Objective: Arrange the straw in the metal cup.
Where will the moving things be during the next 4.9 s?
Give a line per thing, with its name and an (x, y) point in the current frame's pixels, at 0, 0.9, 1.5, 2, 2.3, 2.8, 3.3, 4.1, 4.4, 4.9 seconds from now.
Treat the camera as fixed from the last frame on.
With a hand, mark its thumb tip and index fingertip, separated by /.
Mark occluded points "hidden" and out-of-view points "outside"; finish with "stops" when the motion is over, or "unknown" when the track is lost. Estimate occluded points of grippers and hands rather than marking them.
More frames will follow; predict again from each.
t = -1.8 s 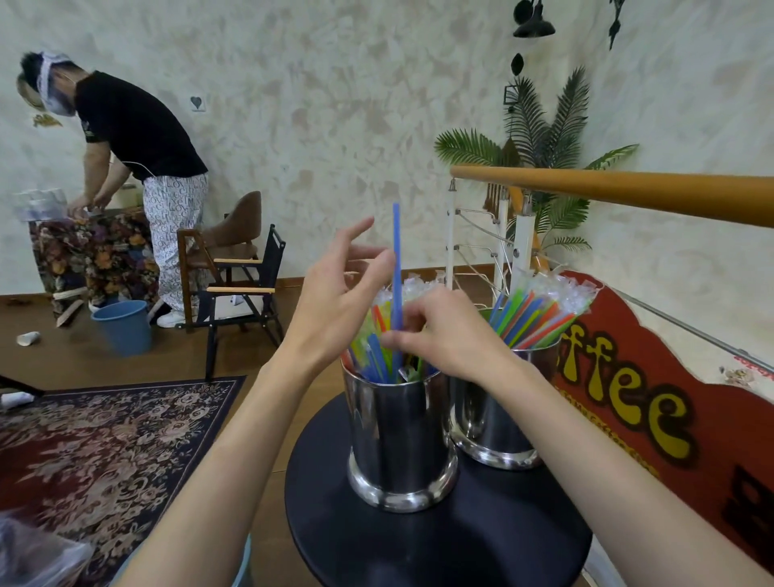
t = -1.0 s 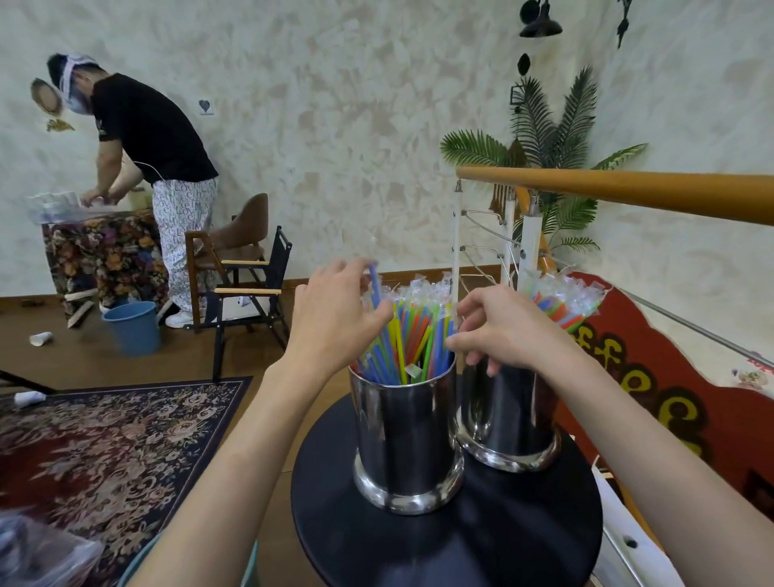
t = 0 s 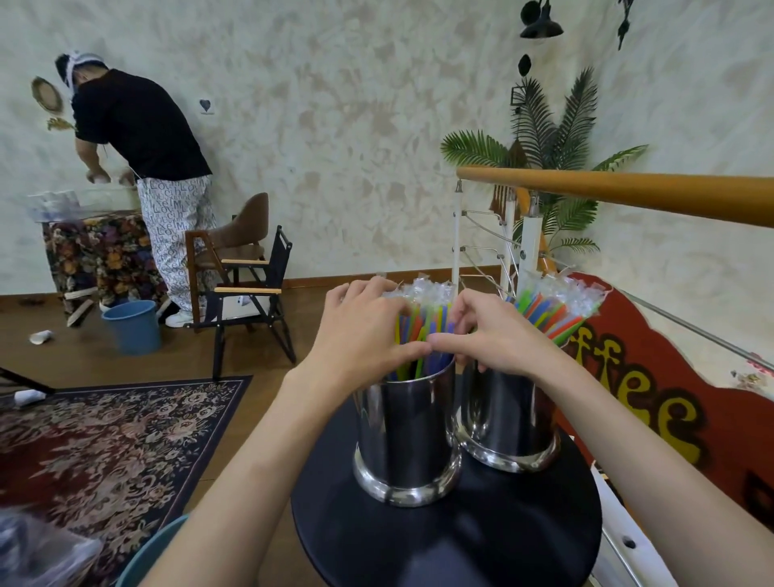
red straw: hidden (409, 340) (404, 338) (398, 294) (409, 259) (422, 229) (387, 328) hidden hidden hidden
bunch of colorful wrapped straws: (416, 329) (402, 335) (397, 336) (396, 340) (396, 340) (396, 340) (396, 340) (408, 334) (409, 340) (409, 343)
left hand: (436, 342)/(415, 308) (412, 314)/(406, 317) (420, 310)/(402, 311) (400, 243)/(401, 259) (394, 212)/(408, 246) (387, 264)/(400, 250) (393, 274)/(389, 258) (442, 336)/(415, 318) (423, 328)/(411, 323) (411, 311)/(405, 274)
right hand: (426, 340)/(450, 325) (416, 342)/(424, 334) (412, 338)/(438, 317) (411, 313)/(401, 304) (425, 286)/(400, 271) (404, 253)/(395, 246) (412, 277)/(414, 285) (422, 342)/(442, 336) (422, 356)/(443, 343) (441, 363)/(450, 330)

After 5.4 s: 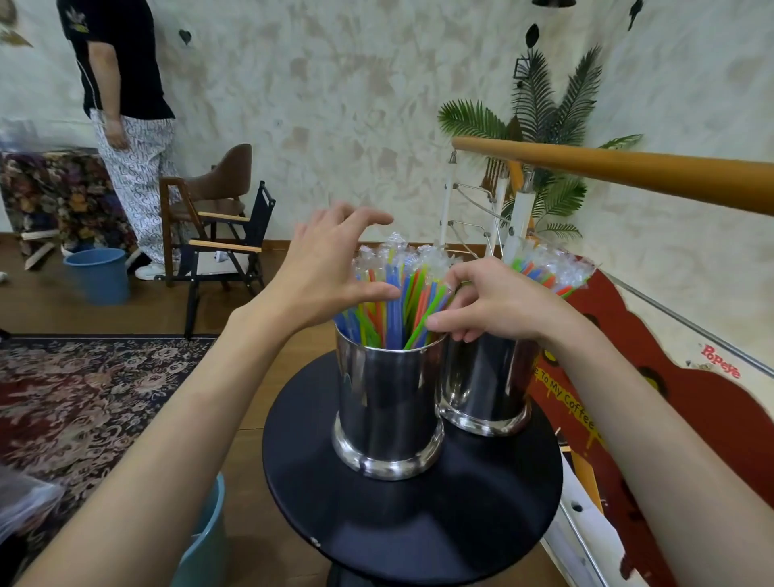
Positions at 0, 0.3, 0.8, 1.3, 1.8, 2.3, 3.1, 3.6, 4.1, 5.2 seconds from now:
left hand: (401, 291)/(389, 217) (405, 301)/(392, 229) (393, 306)/(394, 272) (411, 282)/(401, 250) (384, 269)/(404, 256) (391, 279)/(397, 250) (400, 296)/(406, 277) (425, 294)/(406, 275) (384, 273)/(389, 256) (406, 269)/(394, 272)
right hand: (423, 323)/(439, 299) (415, 306)/(437, 303) (423, 286)/(419, 273) (392, 315)/(405, 277) (398, 317)/(436, 296) (413, 302)/(451, 296) (429, 289)/(435, 301) (407, 318)/(424, 323) (424, 312)/(442, 307) (399, 296)/(415, 301)

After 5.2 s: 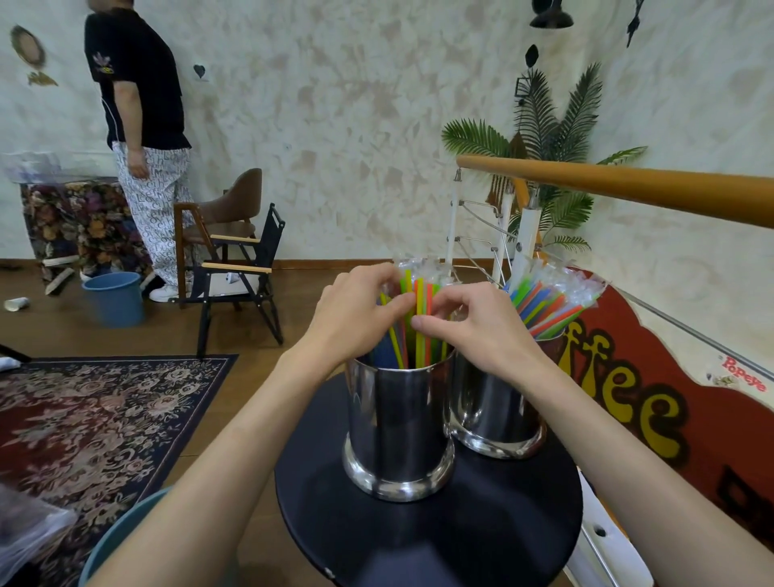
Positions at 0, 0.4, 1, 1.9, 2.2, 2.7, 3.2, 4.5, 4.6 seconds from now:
left hand: (415, 292)/(404, 295) (414, 265)/(401, 268) (415, 311)/(401, 292) (417, 309)/(394, 279) (411, 308)/(396, 275) (401, 308)/(400, 275) (424, 315)/(404, 290) (437, 303)/(410, 300) (421, 295)/(410, 293)
right hand: (409, 319)/(425, 323) (420, 284)/(421, 280) (412, 323)/(426, 303) (413, 334)/(429, 313) (410, 331)/(423, 310) (414, 334)/(434, 317) (399, 343)/(422, 330) (430, 335)/(453, 299) (429, 333)/(446, 302)

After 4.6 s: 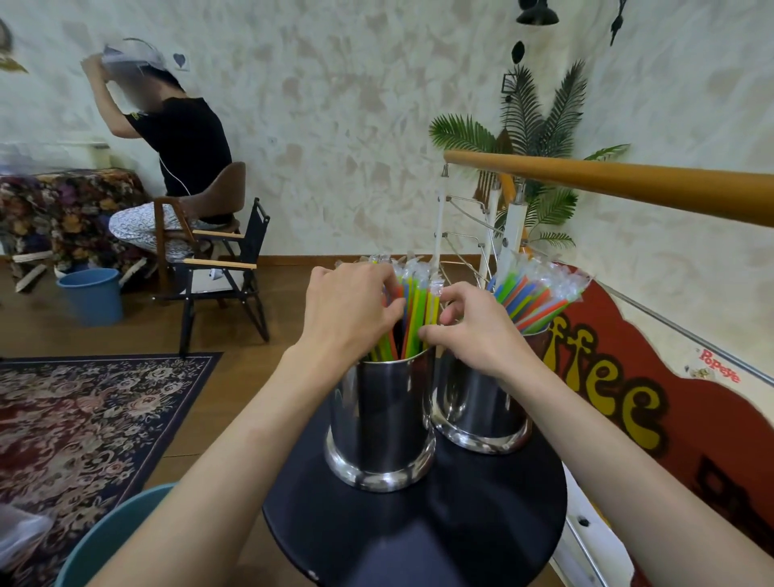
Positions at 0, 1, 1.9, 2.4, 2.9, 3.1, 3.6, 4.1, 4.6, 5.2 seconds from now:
bunch of colorful wrapped straws: (405, 316) (396, 315) (391, 314) stops
left hand: (406, 290)/(395, 288) (413, 312)/(396, 301) (420, 312)/(400, 308) (404, 306)/(403, 300) (404, 305)/(405, 293) (414, 305)/(406, 304) (380, 290)/(387, 277) (404, 313)/(391, 300) (403, 317)/(400, 313) (402, 314)/(399, 313)
right hand: (415, 329)/(432, 297) (414, 337)/(416, 320) (403, 333)/(411, 326) (411, 325)/(415, 325) (412, 324)/(413, 323) (396, 333)/(415, 338) (404, 321)/(423, 310) (396, 326)/(419, 342) (403, 321)/(410, 341) (399, 319)/(415, 340)

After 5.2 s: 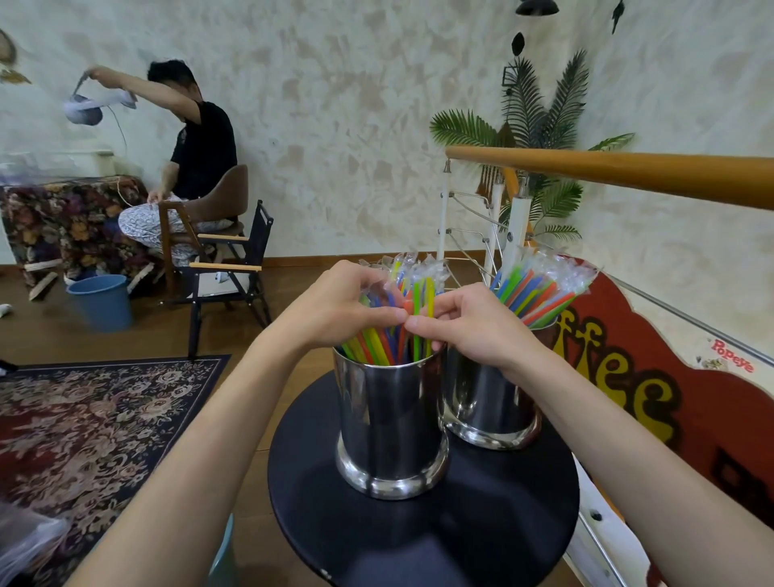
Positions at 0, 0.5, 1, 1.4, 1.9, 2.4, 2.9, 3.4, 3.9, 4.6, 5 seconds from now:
red straw: (405, 324) (399, 326) (396, 326) (403, 311) (416, 272) (450, 195) (463, 184) (377, 287) hidden hidden hidden
bunch of colorful wrapped straws: (397, 317) (399, 316) (393, 314) (381, 315) (388, 316) (396, 329) (379, 335) (379, 335) (400, 318) (400, 326) (400, 327)
left hand: (407, 312)/(404, 311) (403, 310)/(402, 311) (395, 300)/(399, 305) (400, 284)/(402, 287) (402, 295)/(394, 273) (406, 272)/(392, 282) (393, 264)/(397, 255) (388, 241)/(376, 222) (415, 322)/(409, 298) (446, 311)/(426, 303) (438, 303)/(415, 295)
right hand: (404, 316)/(421, 337) (403, 325)/(421, 325) (400, 340)/(416, 335) (389, 336)/(407, 339) (410, 270)/(426, 263) (456, 227)/(436, 197) (446, 202)/(439, 217) (380, 327)/(398, 333) (427, 328)/(436, 291) (431, 335)/(438, 319) (422, 321)/(426, 317)

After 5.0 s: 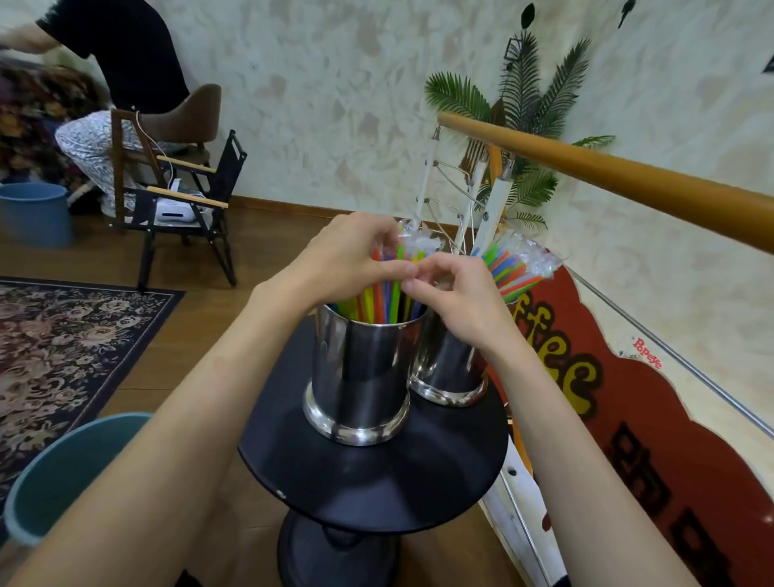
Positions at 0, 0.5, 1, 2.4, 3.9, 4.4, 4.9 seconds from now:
left hand: (418, 268)/(397, 257) (388, 274)/(393, 223) (397, 249)/(394, 226) (398, 262)/(393, 255) (431, 290)/(379, 276) (396, 272)/(379, 254) (417, 259)/(406, 278)
right hand: (400, 283)/(404, 280) (400, 263)/(411, 261) (422, 270)/(443, 265) (385, 274)/(409, 287) (406, 285)/(424, 279) (394, 300)/(413, 288) (409, 284)/(420, 286)

